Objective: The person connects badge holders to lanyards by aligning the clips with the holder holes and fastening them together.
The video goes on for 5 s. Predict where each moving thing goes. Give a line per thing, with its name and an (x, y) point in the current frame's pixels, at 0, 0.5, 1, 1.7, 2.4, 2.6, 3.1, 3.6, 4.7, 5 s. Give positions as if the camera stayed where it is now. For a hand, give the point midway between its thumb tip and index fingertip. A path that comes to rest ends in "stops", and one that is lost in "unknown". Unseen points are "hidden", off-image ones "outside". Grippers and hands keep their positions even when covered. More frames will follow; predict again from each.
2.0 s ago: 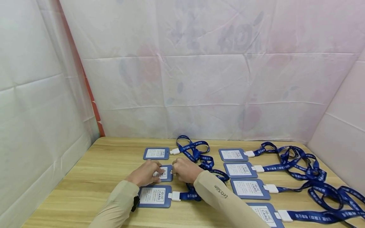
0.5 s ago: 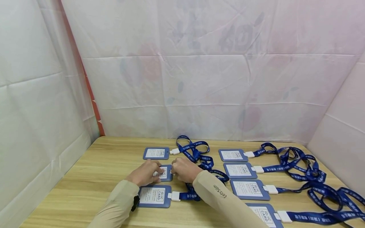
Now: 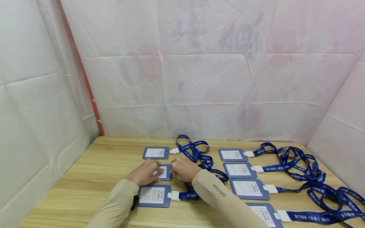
blue lanyard with white clip: (206, 163) (206, 163) (205, 164) (206, 163) (206, 163) (206, 163) (206, 164) (206, 164) (206, 164) (190, 172)
left hand: (166, 179) (166, 179) (166, 178) (166, 179) (166, 179) (166, 179) (165, 179) (166, 179) (167, 179) (169, 171)

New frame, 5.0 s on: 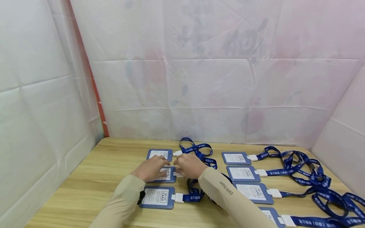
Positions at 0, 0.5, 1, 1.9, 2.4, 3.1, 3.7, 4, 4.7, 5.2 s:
left hand: (173, 173) (172, 166) (172, 163) (170, 156) (169, 155) (170, 157) (171, 161) (172, 163) stops
right hand: (180, 171) (183, 167) (187, 161) (189, 157) (186, 158) (184, 157) (186, 160) (184, 161) (187, 162) (187, 162)

